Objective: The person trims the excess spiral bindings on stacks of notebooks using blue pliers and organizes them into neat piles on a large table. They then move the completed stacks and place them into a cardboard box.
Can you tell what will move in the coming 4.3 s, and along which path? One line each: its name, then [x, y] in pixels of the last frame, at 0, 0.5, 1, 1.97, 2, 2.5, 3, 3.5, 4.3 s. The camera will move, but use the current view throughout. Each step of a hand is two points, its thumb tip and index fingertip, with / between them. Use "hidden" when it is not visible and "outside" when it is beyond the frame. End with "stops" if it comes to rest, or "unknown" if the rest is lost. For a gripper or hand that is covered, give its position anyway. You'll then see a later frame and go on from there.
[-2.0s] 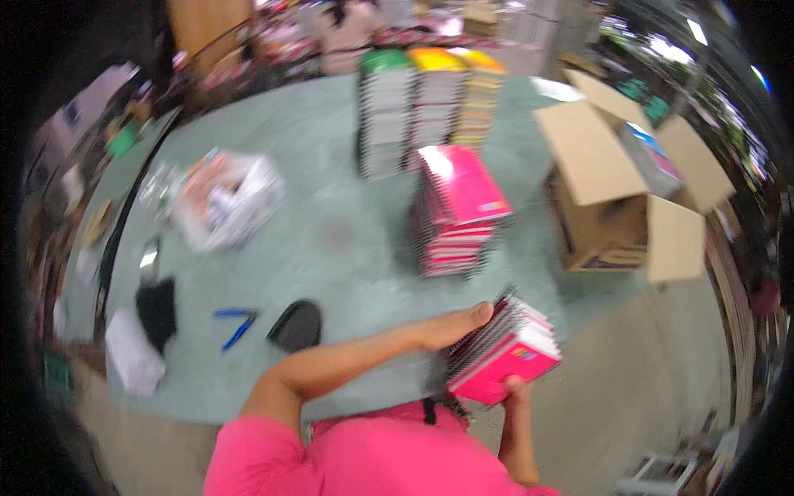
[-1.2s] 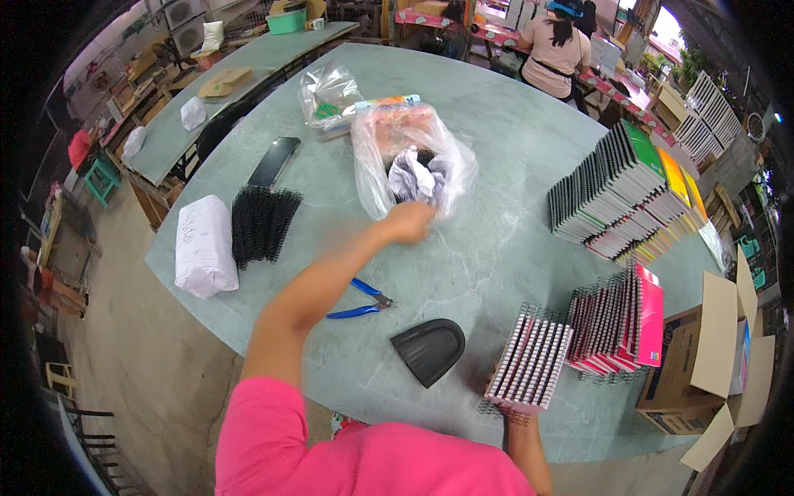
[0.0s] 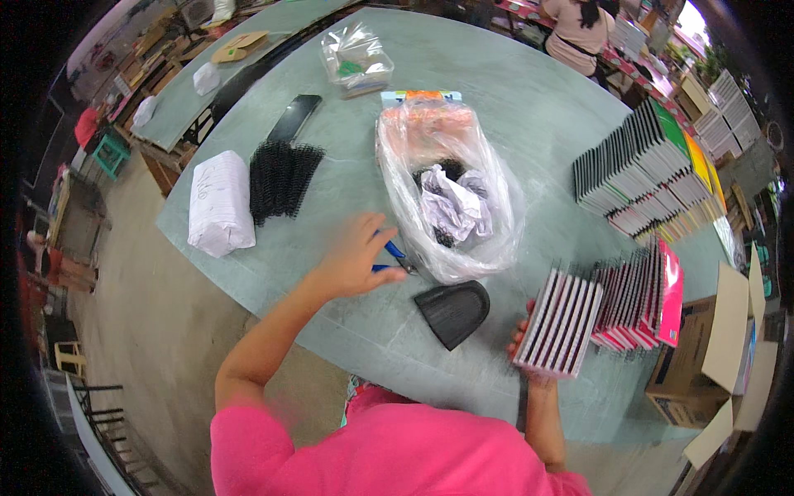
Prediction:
small stack of pink spiral notebooks: [557, 325] [542, 265] [525, 260] [514, 258] [513, 255] [511, 254] [509, 254] [507, 253] [503, 255]
blue-handled pliers: [392, 257] [354, 241] [444, 199] [434, 205] [431, 203] [439, 198] [440, 195] [441, 190] [449, 200]
left hand: [397, 264]/[390, 237] [357, 255]/[358, 241] [423, 207]/[446, 180] [410, 212]/[425, 192] [408, 213]/[421, 193] [416, 203]/[432, 185] [421, 201]/[437, 180] [422, 192]/[438, 171] [428, 199]/[440, 187]
right hand: [560, 323]/[533, 303] [587, 262]/[554, 240] [568, 253]/[533, 241] [555, 245]/[523, 237] stops

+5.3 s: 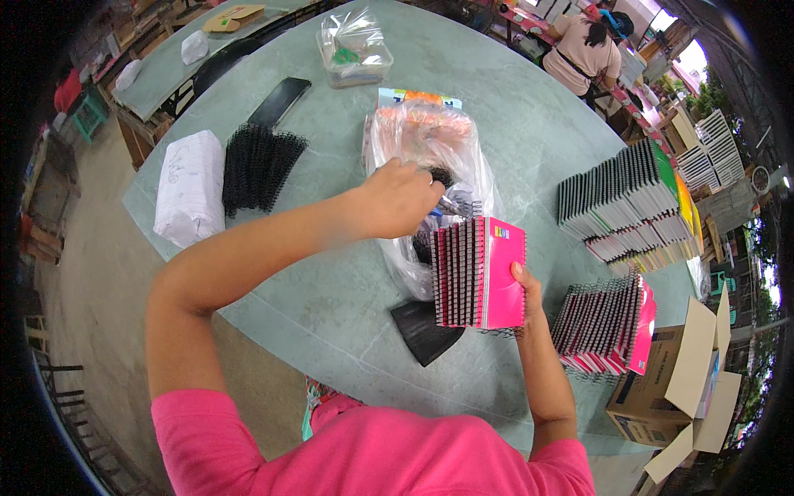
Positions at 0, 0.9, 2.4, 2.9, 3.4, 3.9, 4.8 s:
small stack of pink spiral notebooks: [479, 273] [475, 276] [500, 320] [493, 325] stops
blue-handled pliers: [435, 208] [429, 217] [420, 313] [428, 283] [427, 322] [430, 285] [445, 316]
left hand: [411, 207]/[425, 195] [408, 221]/[414, 210] [423, 295]/[424, 310] [439, 298]/[420, 268] [444, 294]/[446, 321] [438, 295]/[423, 278] [460, 291]/[444, 316]
right hand: [515, 264]/[489, 258] [506, 267]/[483, 263] [546, 312]/[511, 283] [538, 325]/[502, 296] [532, 325]/[497, 298] stops

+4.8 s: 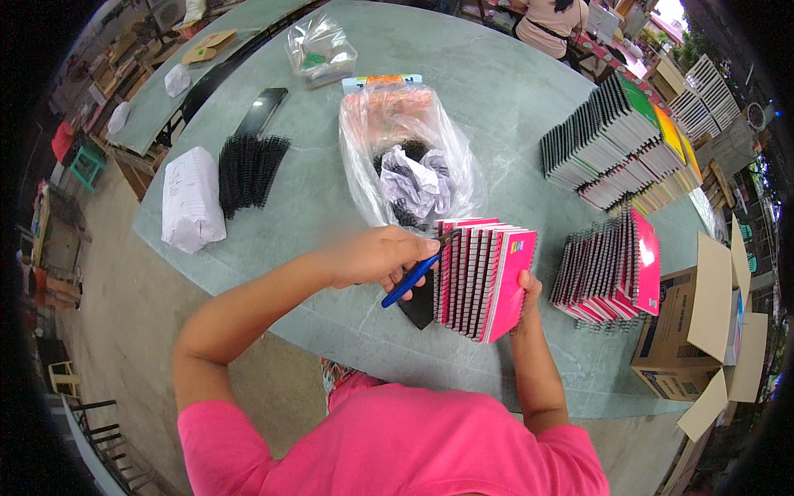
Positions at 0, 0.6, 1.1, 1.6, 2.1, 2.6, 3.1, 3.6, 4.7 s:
small stack of pink spiral notebooks: [484, 279] [483, 278] [480, 282] [482, 276] [480, 285] [484, 314] [506, 317] [526, 326] [508, 320]
blue-handled pliers: [419, 267] [423, 270] [424, 264] [435, 242] [427, 279] [393, 323] [330, 266] [340, 269] [340, 269]
left hand: [433, 242]/[427, 272] [441, 251]/[427, 269] [446, 240]/[432, 274] [444, 255]/[427, 253] [448, 262]/[434, 274] [385, 341]/[388, 326] [333, 280]/[321, 250] [494, 348]/[551, 308] [479, 360]/[510, 272]
right hand: [524, 274]/[487, 253] [519, 276]/[484, 254] [516, 277]/[482, 257] [518, 272]/[486, 254] [516, 281]/[481, 260] [492, 335]/[498, 268] [505, 343]/[534, 279] [548, 402]/[589, 354] [465, 359]/[499, 305]

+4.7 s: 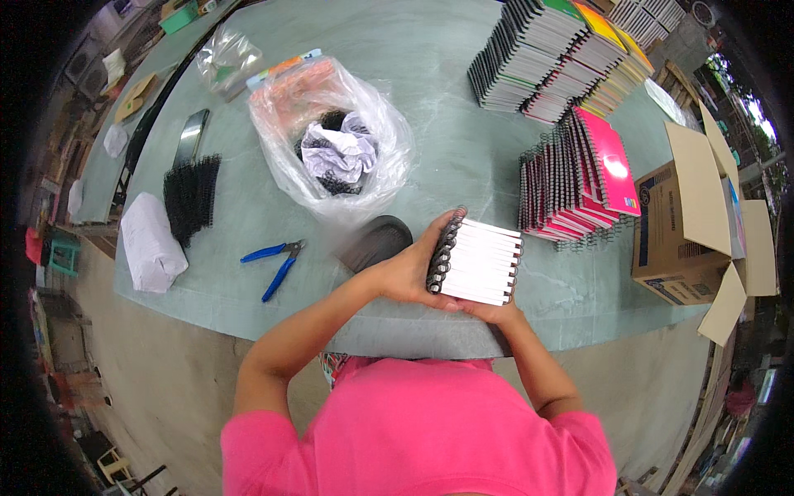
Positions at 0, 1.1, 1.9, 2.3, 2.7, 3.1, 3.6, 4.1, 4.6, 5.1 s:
small stack of pink spiral notebooks: [475, 262] [431, 177] [418, 183] [411, 181] [410, 183] [409, 182] [405, 182] stops
blue-handled pliers: [282, 262] [291, 181] [305, 163] [304, 147] [307, 152] [299, 145] [298, 146] [304, 145] [309, 140] [309, 137]
left hand: [453, 311]/[455, 210] [298, 197]/[297, 179] [300, 168]/[306, 156] [300, 155]/[310, 137] [303, 162]/[311, 147] [295, 155]/[303, 137] [296, 155]/[300, 141] [297, 159]/[300, 145] [306, 149]/[315, 126] [304, 148]/[311, 132]
right hand: [448, 314]/[465, 249] [476, 148]/[430, 154] [458, 152]/[422, 154] [446, 151]/[414, 154] [446, 152]/[414, 154] [443, 150]/[411, 155] [440, 150]/[410, 154] [434, 152]/[408, 159] stops

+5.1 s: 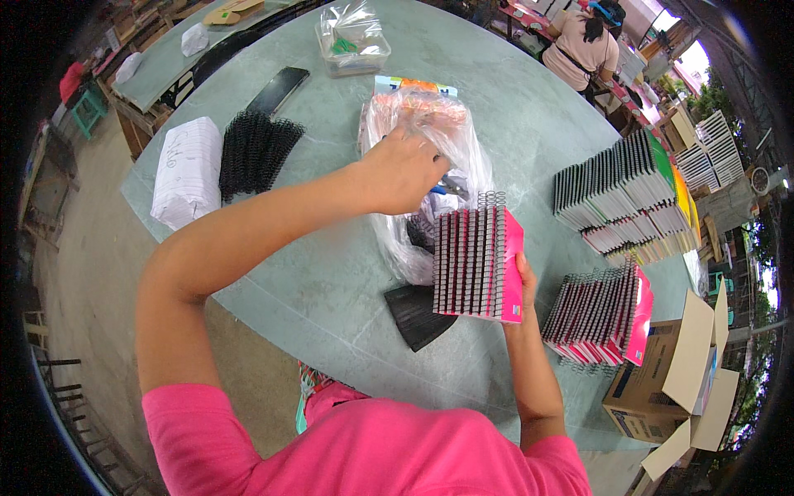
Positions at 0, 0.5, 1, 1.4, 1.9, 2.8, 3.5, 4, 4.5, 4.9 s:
small stack of pink spiral notebooks: [478, 263] [475, 263] [472, 266] [472, 263] [477, 265] [508, 318] [498, 314] [494, 317] [491, 315] [489, 309]
blue-handled pliers: [440, 185] [443, 193] [448, 200] [456, 194] [391, 180] [419, 287] [429, 247] [417, 288] [421, 286] [425, 287]
left hand: [417, 183]/[430, 172] [416, 194]/[428, 181] [420, 199]/[431, 187] [433, 192]/[451, 178] [391, 193]/[387, 174] [447, 272]/[447, 305] [434, 274]/[422, 254] [457, 270]/[436, 291] [460, 268]/[441, 292] [465, 268]/[444, 293]
right hand: [522, 252]/[490, 240] [519, 253]/[486, 242] [514, 255]/[481, 246] [513, 252]/[482, 243] [521, 255]/[488, 244] [549, 321]/[517, 290] [548, 318]/[515, 286] [542, 315]/[506, 283] [536, 312]/[498, 284] [535, 308]/[497, 279]

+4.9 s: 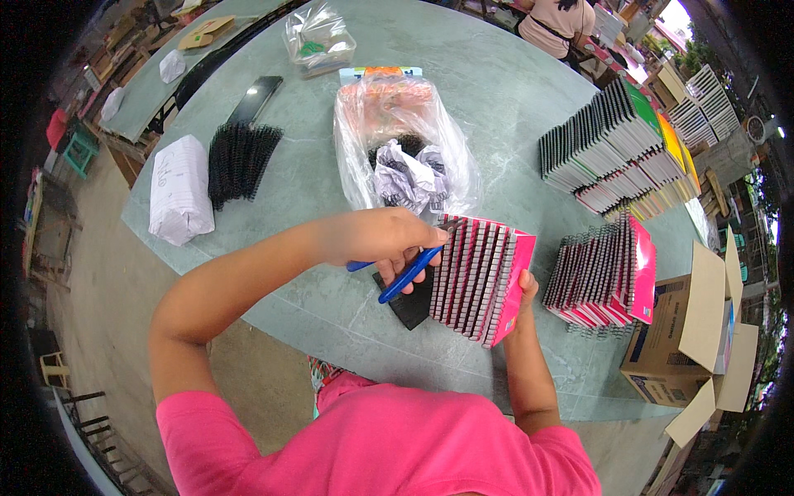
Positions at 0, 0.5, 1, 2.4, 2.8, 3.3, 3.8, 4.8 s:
small stack of pink spiral notebooks: [481, 279] [479, 278] [477, 275] [478, 277] [472, 281] [507, 304] [506, 309] [522, 135]
blue-handled pliers: [412, 263] [418, 267] [435, 234] [431, 277] [444, 244] [284, 253] [284, 253] hidden
left hand: [442, 236]/[428, 266] [447, 242]/[434, 266] [448, 244]/[425, 248] [464, 247]/[450, 279] [447, 263]/[426, 247] [355, 297]/[350, 249] [478, 351]/[500, 254] [532, 124]/[522, 132]
right hand: [528, 272]/[486, 248] [522, 275]/[484, 249] [518, 271]/[479, 247] [516, 271]/[476, 249] [509, 273]/[474, 253] [489, 351]/[516, 300] [472, 351]/[524, 295] [488, 299]/[484, 277]

